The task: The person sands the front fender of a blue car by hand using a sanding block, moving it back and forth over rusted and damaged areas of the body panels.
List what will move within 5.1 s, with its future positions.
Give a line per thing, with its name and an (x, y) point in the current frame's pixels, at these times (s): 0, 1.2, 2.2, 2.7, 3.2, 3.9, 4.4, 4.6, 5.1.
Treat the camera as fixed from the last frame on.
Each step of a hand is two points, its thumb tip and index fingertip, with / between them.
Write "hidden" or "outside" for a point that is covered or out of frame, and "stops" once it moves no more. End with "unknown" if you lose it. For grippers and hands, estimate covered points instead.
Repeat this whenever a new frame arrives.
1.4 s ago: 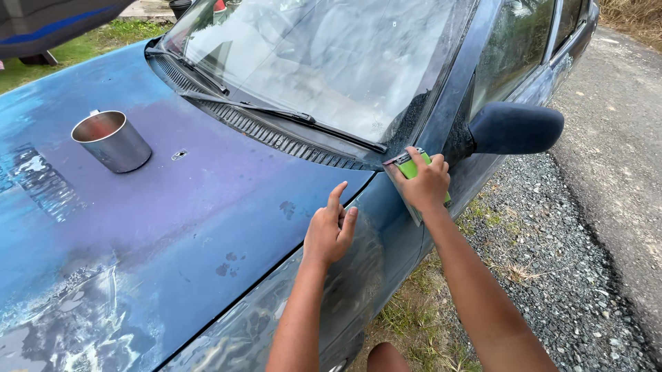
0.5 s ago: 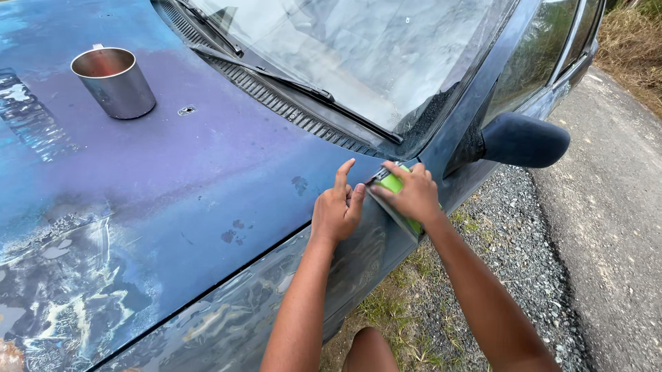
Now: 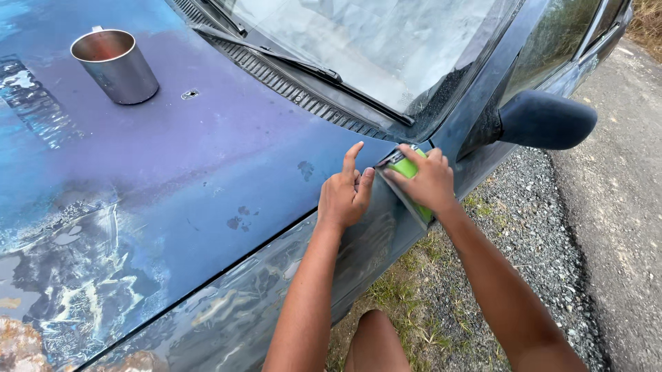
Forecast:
green sanding block: (410, 181) (377, 244) (399, 251) (411, 254) (400, 265) (384, 278) (370, 292) (415, 257) (413, 260)
left hand: (370, 172)/(364, 145) (352, 175)/(354, 159) (382, 204)/(368, 184) (381, 200)/(368, 187) (380, 250)/(367, 239) (381, 250)/(367, 240) stops
right hand: (387, 172)/(400, 146) (358, 247)/(377, 222) (389, 244)/(412, 235) (417, 242)/(435, 238) (401, 257)/(424, 251) (371, 280)/(395, 262) (361, 300)/(381, 278) (414, 246)/(437, 239) (407, 253)/(433, 247)

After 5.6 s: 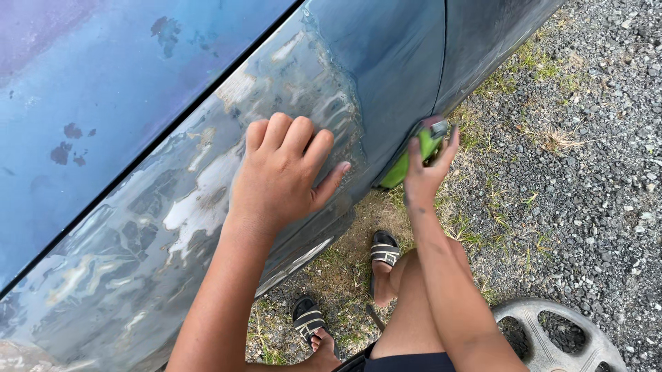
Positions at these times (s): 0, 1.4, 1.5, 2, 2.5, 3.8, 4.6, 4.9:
green sanding block: (413, 153) (346, 213) (343, 216) (347, 210) (352, 203) (426, 140) (366, 198) (400, 160)
left hand: (342, 161)/(313, 149) (352, 176)/(311, 159) (352, 178)/(310, 160) (353, 179)/(316, 156) (351, 178)/(315, 156) (354, 172)/(310, 156) stops
right hand: (406, 144)/(446, 130) (336, 216)/(378, 184) (338, 220)/(369, 188) (335, 227)/(372, 190) (338, 221)/(378, 184) (408, 145)/(462, 110) (352, 211)/(390, 164) (389, 156)/(436, 133)

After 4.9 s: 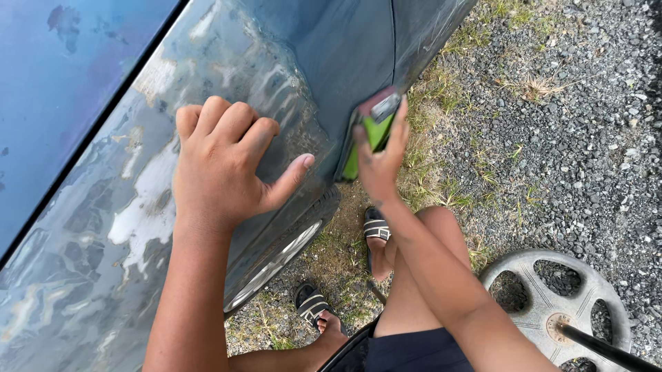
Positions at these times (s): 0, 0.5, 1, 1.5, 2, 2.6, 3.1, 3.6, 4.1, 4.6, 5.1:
green sanding block: (369, 132) (346, 175) (370, 152) (370, 145) (337, 181) (324, 193) (362, 163) (343, 192) (348, 185) (319, 219) (368, 149)
left hand: (310, 151)/(266, 141) (309, 152)/(271, 143) (312, 170)/(285, 163) (315, 190)/(286, 184) (308, 186)/(282, 181) (333, 218)/(332, 212) (299, 226)/(307, 227) (309, 239)/(294, 238) (284, 251)/(281, 239) (243, 280)/(259, 257) (286, 253)/(281, 235)
right hand: (356, 129)/(403, 98) (355, 155)/(387, 138) (377, 136)/(397, 128) (383, 129)/(405, 119) (350, 166)/(368, 156) (341, 170)/(359, 160) (369, 157)/(386, 147) (356, 174)/(371, 168) (356, 175)/(370, 167) (334, 198)/(348, 189) (373, 141)/(388, 132)

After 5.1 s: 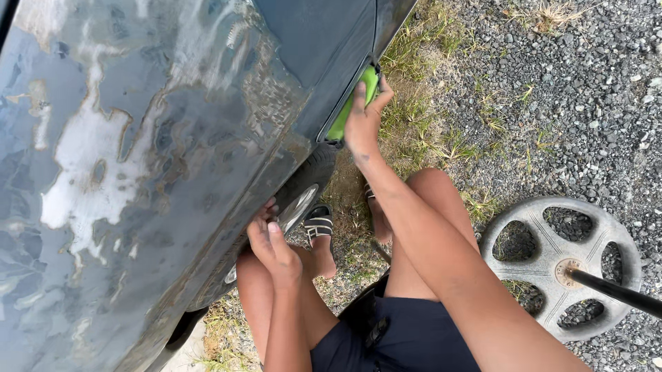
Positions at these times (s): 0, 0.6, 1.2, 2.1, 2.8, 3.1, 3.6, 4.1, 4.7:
green sanding block: (353, 103) (327, 130) (327, 132) (320, 137) (294, 154) (292, 148) (324, 94) (375, 23) (339, 82)
left hand: (271, 224)/(266, 205) (303, 207)/(295, 190) (314, 202)/(311, 188) (326, 209)/(320, 190) (302, 191)/(307, 170) (305, 167)/(319, 145) (337, 115)/(349, 107) (396, 41)/(401, 42) (364, 93)/(369, 91)
right hand: (357, 93)/(373, 82) (335, 112)/(360, 89) (333, 113)/(365, 85) (325, 133)/(359, 100) (324, 186)/(320, 133) (342, 140)/(326, 124) (449, 60)/(414, 73) (453, 72)/(413, 75) (444, 80)/(401, 80)

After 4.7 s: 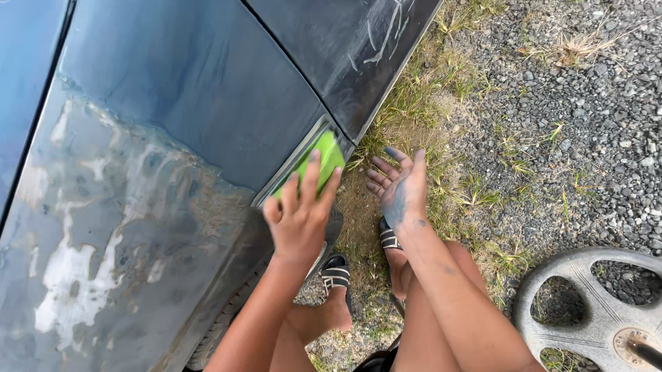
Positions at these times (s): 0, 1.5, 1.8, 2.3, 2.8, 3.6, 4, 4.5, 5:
green sanding block: (307, 166) (315, 140) (340, 141) (304, 202) (313, 191) (300, 198) (290, 212) (314, 190) (331, 167)
left hand: (333, 174)/(339, 171) (338, 158)/(344, 146) (344, 193)/(352, 176) (331, 254)/(337, 244) (331, 242)/(333, 228) (308, 242)/(307, 240) (317, 238)/(320, 233) (313, 243)/(317, 241) (298, 252)/(308, 245)
right hand: (426, 147)/(388, 145) (374, 148)/(341, 157) (351, 155)/(337, 141) (299, 206)/(339, 170) (303, 173)/(354, 139) (292, 178)/(338, 140) (298, 199)/(324, 167) (315, 157)/(359, 127) (322, 159)/(361, 137)

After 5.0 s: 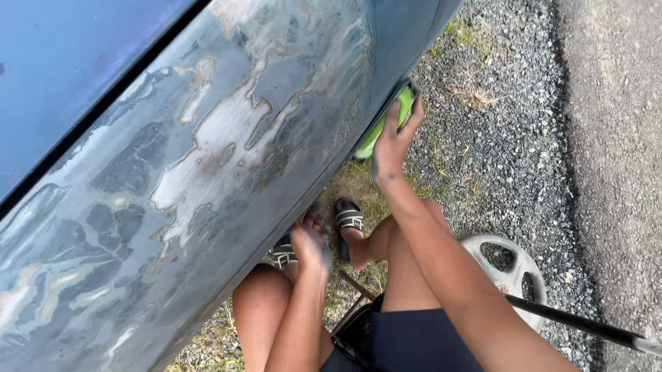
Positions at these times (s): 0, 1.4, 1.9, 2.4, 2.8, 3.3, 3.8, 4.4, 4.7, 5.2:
green sanding block: (385, 122) (348, 179) (359, 146) (351, 162) (362, 141) (349, 170) (359, 144) (352, 168) (349, 168) (360, 147)
left hand: (297, 214)/(308, 208) (283, 223)/(293, 236) (294, 216)/(300, 223) (304, 210)/(310, 214) (306, 207)/(313, 212) (306, 209)/(314, 212) (305, 207)/(312, 212) (300, 207)/(306, 209) (299, 213)/(305, 217) (310, 203)/(323, 207)
right hand: (390, 110)/(414, 102) (356, 153)/(364, 142) (367, 133)/(375, 129) (360, 144)/(368, 139) (369, 131)/(376, 129) (362, 142)/(368, 139) (369, 129)/(378, 125) (361, 143)/(371, 135) (363, 140)/(370, 136) (370, 131)/(375, 131)

